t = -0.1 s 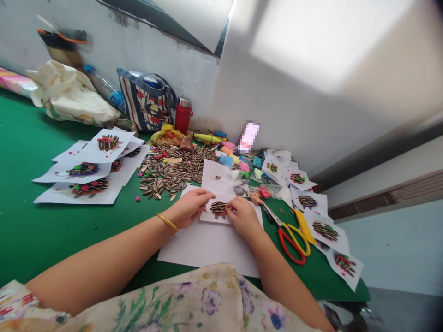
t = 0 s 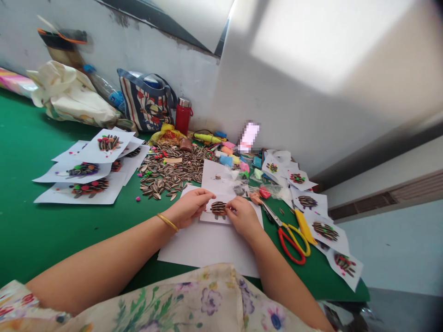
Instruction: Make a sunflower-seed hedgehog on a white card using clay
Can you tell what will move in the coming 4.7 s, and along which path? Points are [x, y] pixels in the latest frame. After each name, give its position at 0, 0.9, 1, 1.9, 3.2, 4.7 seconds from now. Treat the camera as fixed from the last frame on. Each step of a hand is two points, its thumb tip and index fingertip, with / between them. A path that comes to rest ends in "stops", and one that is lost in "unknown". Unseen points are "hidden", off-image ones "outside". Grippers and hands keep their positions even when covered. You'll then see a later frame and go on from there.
small handful of sunflower seeds: hidden [206, 208] [206, 209] hidden [189, 172] [206, 190]
left hand: [216, 196]/[214, 198] [204, 183]/[221, 194] [205, 183]/[222, 195] [186, 162]/[190, 162] [192, 167]/[191, 167] [202, 184]/[212, 180]
right hand: [228, 208]/[225, 211] [216, 210]/[212, 203] [211, 214]/[209, 204] [221, 200]/[215, 200] [235, 197]/[230, 194] [230, 200]/[225, 199]

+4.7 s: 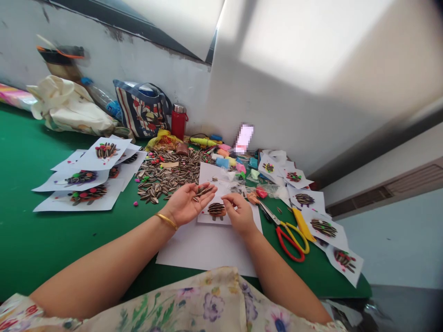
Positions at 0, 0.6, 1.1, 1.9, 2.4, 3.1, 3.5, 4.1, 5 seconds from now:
small handful of sunflower seeds: [202, 192] [208, 202] hidden hidden hidden [201, 204] hidden hidden hidden
striped sunflower seed: hidden hidden [218, 202] [225, 210] [223, 210] hidden hidden hidden hidden
striped sunflower seed: hidden hidden hidden hidden hidden hidden [220, 206] [227, 212] [223, 213]
left hand: [198, 186]/[208, 183] [207, 192]/[218, 193] [220, 202]/[216, 206] [212, 192]/[211, 197] [212, 193]/[212, 198] [206, 191]/[215, 195] [221, 207]/[226, 204] [212, 195]/[215, 195] [212, 196]/[216, 195]
right hand: [226, 201]/[221, 200] [223, 201]/[219, 200] [221, 203]/[220, 204] [228, 212]/[227, 214] [226, 212]/[224, 213] [229, 207]/[226, 209] [225, 209]/[220, 205] [231, 211]/[232, 214] [225, 213]/[224, 216]

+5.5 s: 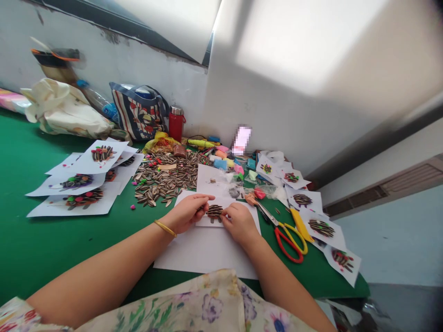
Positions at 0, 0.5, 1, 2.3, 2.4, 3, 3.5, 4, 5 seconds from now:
striped sunflower seed: hidden hidden [218, 211] [228, 206] [226, 208] [225, 208] [226, 208] [223, 210] hidden
left hand: [211, 198]/[215, 198] [216, 209]/[221, 201] [221, 210]/[215, 217] [208, 200]/[209, 202] [203, 200]/[205, 200] [201, 204]/[202, 205] [201, 204]/[201, 205] [201, 204]/[201, 205] [185, 178]/[196, 179]
right hand: [223, 215]/[223, 217] [225, 210]/[220, 209] [220, 213]/[221, 218] [233, 205]/[232, 210] [232, 207]/[230, 210] [227, 208]/[225, 211] [228, 209]/[226, 207] [227, 210]/[222, 211] [233, 211]/[228, 207]

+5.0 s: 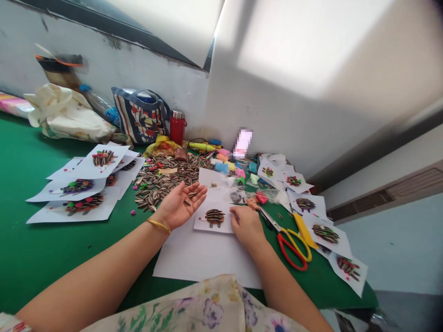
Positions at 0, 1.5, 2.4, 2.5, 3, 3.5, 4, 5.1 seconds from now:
small handful of sunflower seeds: [190, 197] hidden hidden hidden hidden hidden hidden [198, 207]
left hand: [186, 182]/[198, 184] [206, 204]/[201, 207] [192, 227]/[199, 220] [192, 226]/[199, 219] [192, 222]/[199, 215] [195, 211]/[199, 208] [207, 189]/[209, 189] [194, 186]/[206, 189]

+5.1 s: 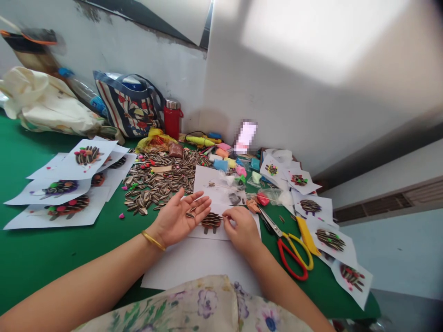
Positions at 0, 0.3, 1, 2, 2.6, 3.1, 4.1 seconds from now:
small handful of sunflower seeds: [192, 213] [200, 228] hidden hidden hidden [194, 220] hidden
left hand: [187, 190]/[201, 193] [196, 198]/[217, 204] [218, 220]/[215, 225] [204, 203]/[204, 207] [205, 204]/[205, 208] [189, 194]/[201, 198] [214, 224]/[214, 228]
right hand: [226, 217]/[222, 219] [211, 228]/[205, 221] [222, 220]/[219, 221] [228, 222]/[225, 225] [223, 220]/[223, 225] [223, 221]/[222, 224] [219, 224]/[217, 228]

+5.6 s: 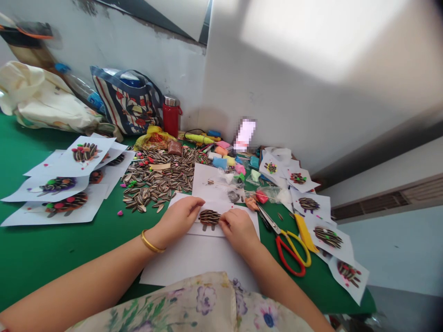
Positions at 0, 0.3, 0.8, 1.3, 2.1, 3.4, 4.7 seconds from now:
left hand: [201, 208]/[206, 204] [199, 207]/[205, 205] [199, 207]/[204, 205] [198, 208]/[203, 205] [199, 205]/[203, 199] [219, 320]/[217, 321] [221, 270]/[223, 242]
right hand: [221, 221]/[221, 224] [227, 219]/[225, 220] [222, 220]/[219, 221] [223, 219]/[218, 216] [232, 212]/[225, 209] [234, 207]/[225, 202] [263, 199]/[260, 194]

